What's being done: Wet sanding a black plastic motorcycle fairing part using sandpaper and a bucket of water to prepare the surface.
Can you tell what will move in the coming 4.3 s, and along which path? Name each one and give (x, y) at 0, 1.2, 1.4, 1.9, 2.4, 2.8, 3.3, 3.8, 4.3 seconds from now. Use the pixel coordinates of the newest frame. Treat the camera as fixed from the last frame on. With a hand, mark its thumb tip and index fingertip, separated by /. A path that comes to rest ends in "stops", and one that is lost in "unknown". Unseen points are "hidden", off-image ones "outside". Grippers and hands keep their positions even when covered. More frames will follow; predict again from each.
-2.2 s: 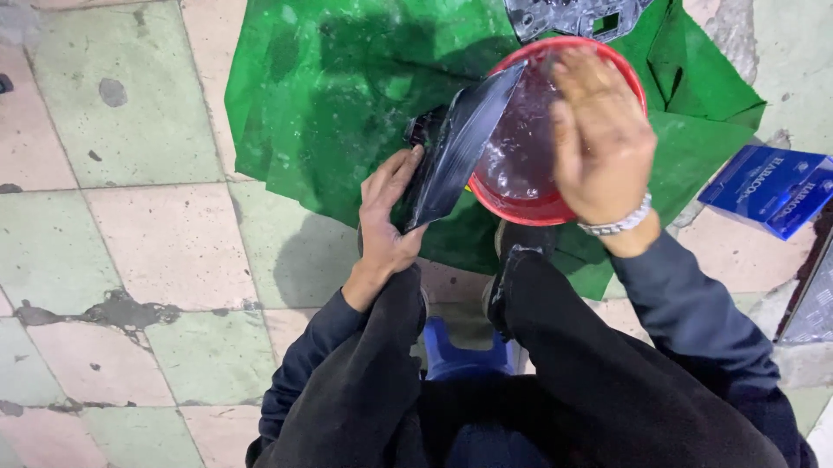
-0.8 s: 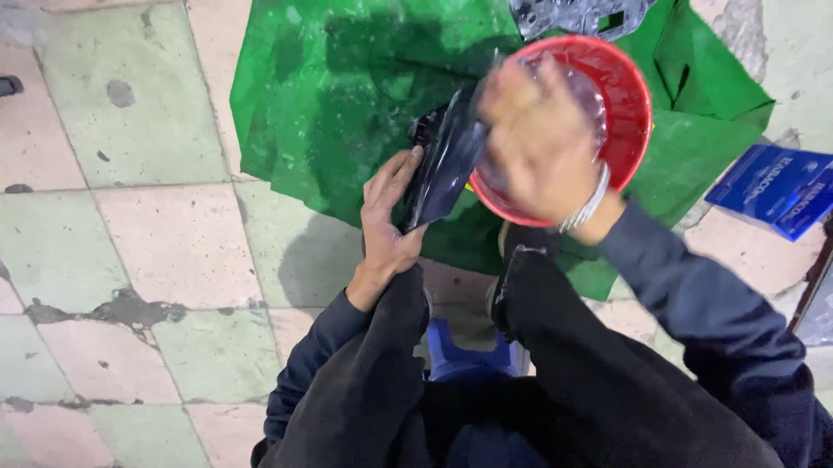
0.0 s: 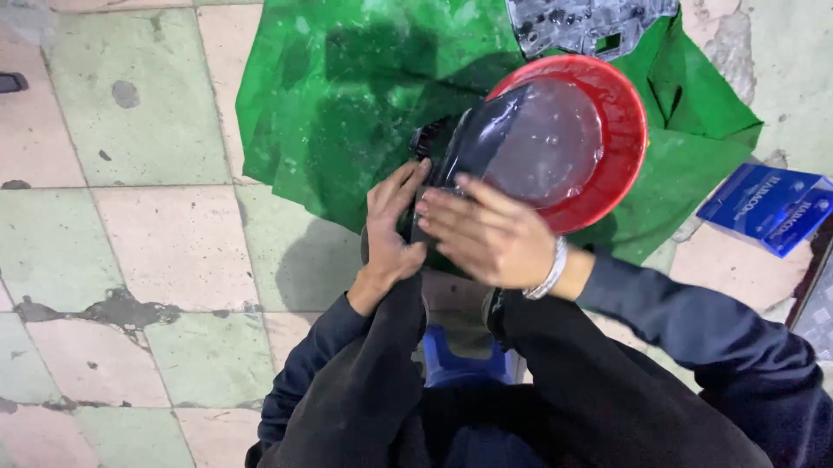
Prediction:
black plastic motorcycle fairing: (466, 153) (455, 142) (454, 156) (452, 144) (452, 156) (454, 156) (459, 146) (459, 156) (464, 151)
small gray sandpaper piece: (429, 214) (485, 123) (496, 105) (430, 208) (435, 203) (439, 199) (445, 194) (502, 99) (437, 204)
left hand: (431, 243)/(422, 163) (437, 220)/(423, 164) (434, 220)/(419, 163) (426, 225)/(413, 155) (436, 219)/(421, 154) (440, 209)/(423, 157) (431, 227)/(418, 163) (437, 224)/(422, 165) (436, 220)/(422, 166)
right hand: (442, 224)/(424, 205) (463, 193)/(457, 162) (481, 165)/(474, 144) (448, 216)/(432, 188) (479, 155)/(469, 128) (492, 148)/(479, 124) (460, 213)/(449, 193) (503, 142)/(488, 124) (447, 231)/(433, 206)

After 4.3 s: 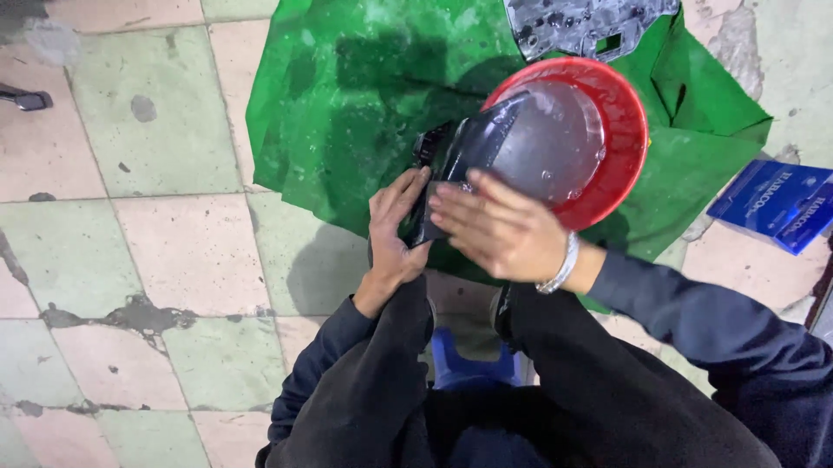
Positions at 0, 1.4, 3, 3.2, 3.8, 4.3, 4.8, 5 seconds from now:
black plastic motorcycle fairing: (465, 156) (442, 162) (460, 158) (450, 162) (446, 150) (448, 156) (449, 149) (458, 144)
small gray sandpaper piece: (439, 208) hidden (436, 218) (489, 123) hidden hidden hidden hidden
right hand: (449, 235)/(435, 211) (484, 170)/(465, 149) (474, 213)/(463, 206) (493, 166)/(475, 143) (459, 215)/(442, 192) (469, 191)/(454, 172) (468, 201)/(452, 189) (472, 203)/(454, 181)

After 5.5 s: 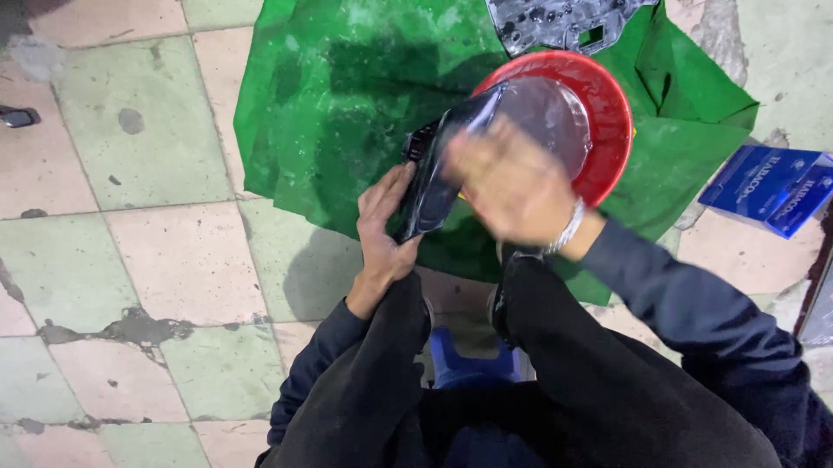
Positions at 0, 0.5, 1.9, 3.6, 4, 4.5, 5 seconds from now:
black plastic motorcycle fairing: (433, 162) (430, 161) (448, 150) (448, 150) (428, 161) (432, 162) (440, 147)
right hand: (477, 170)/(457, 145) (463, 182)/(449, 161) (432, 238)/(415, 216) (441, 216)/(426, 195) (462, 180)/(451, 169) (493, 139)/(471, 104) (441, 218)/(425, 204)

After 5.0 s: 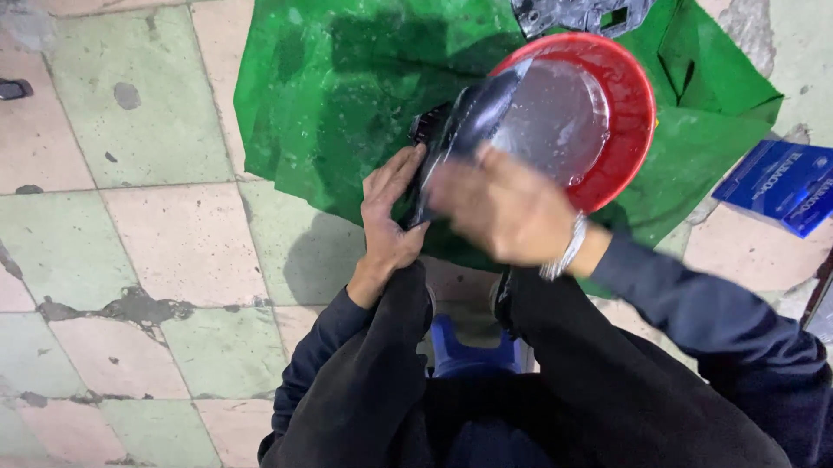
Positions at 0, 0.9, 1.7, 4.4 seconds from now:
black plastic motorcycle fairing: (458, 133) (461, 134) (443, 140) (455, 144)
small gray sandpaper piece: hidden (436, 202) hidden (497, 82)
right hand: (456, 209)/(441, 193) (490, 160)/(469, 151) (475, 175)/(453, 158) (497, 144)/(475, 109)

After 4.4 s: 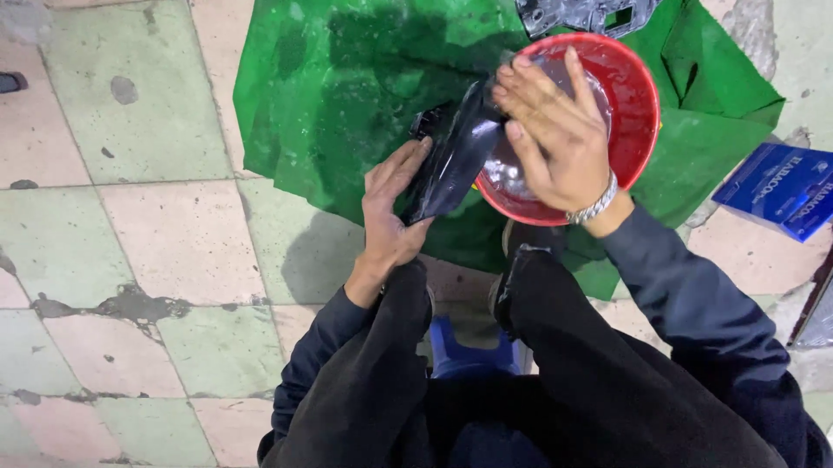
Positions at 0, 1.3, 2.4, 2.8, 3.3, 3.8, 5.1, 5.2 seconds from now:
black plastic motorcycle fairing: (458, 146) (466, 141) (471, 146) (452, 139) (462, 153) (474, 148) (421, 157) (421, 155)
small gray sandpaper piece: (501, 83) (443, 194) (439, 204) (440, 202) (441, 201) (442, 200) (523, 182) (538, 167)
left hand: (435, 214)/(424, 148) (436, 220)/(427, 156) (443, 215)/(430, 161) (439, 213)/(430, 154) (439, 215)/(428, 151) (444, 222)/(435, 155) (494, 209)/(517, 157) (495, 209)/(518, 157)
right hand: (501, 147)/(478, 110) (462, 215)/(447, 192) (446, 242)/(428, 221) (468, 196)/(449, 184) (502, 147)/(490, 116) (485, 192)/(464, 164) (523, 214)/(514, 190) (538, 201)/(529, 176)

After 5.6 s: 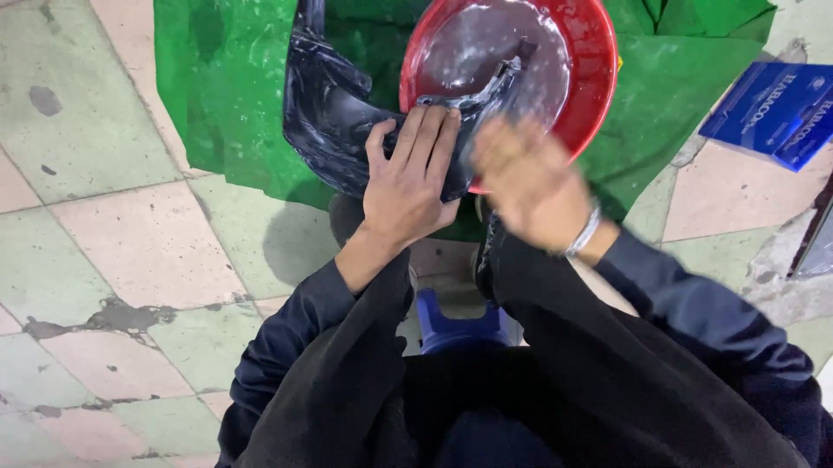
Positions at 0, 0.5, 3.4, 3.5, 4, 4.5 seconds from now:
black plastic motorcycle fairing: (354, 127) (344, 128) (333, 135) (334, 136) (330, 134) (333, 129)
small gray sandpaper piece: (487, 121) (490, 109) (450, 182) (450, 182) hidden hidden
left hand: (451, 172)/(458, 113) (429, 193)/(446, 111) (434, 192)/(424, 113) (440, 188)/(424, 113) (446, 185)/(425, 112) (452, 186)/(429, 110)
right hand: (491, 162)/(479, 141) (490, 146)/(482, 117) (461, 220)/(441, 202) (473, 197)/(453, 173) (482, 167)/(464, 135) (479, 188)/(460, 166)

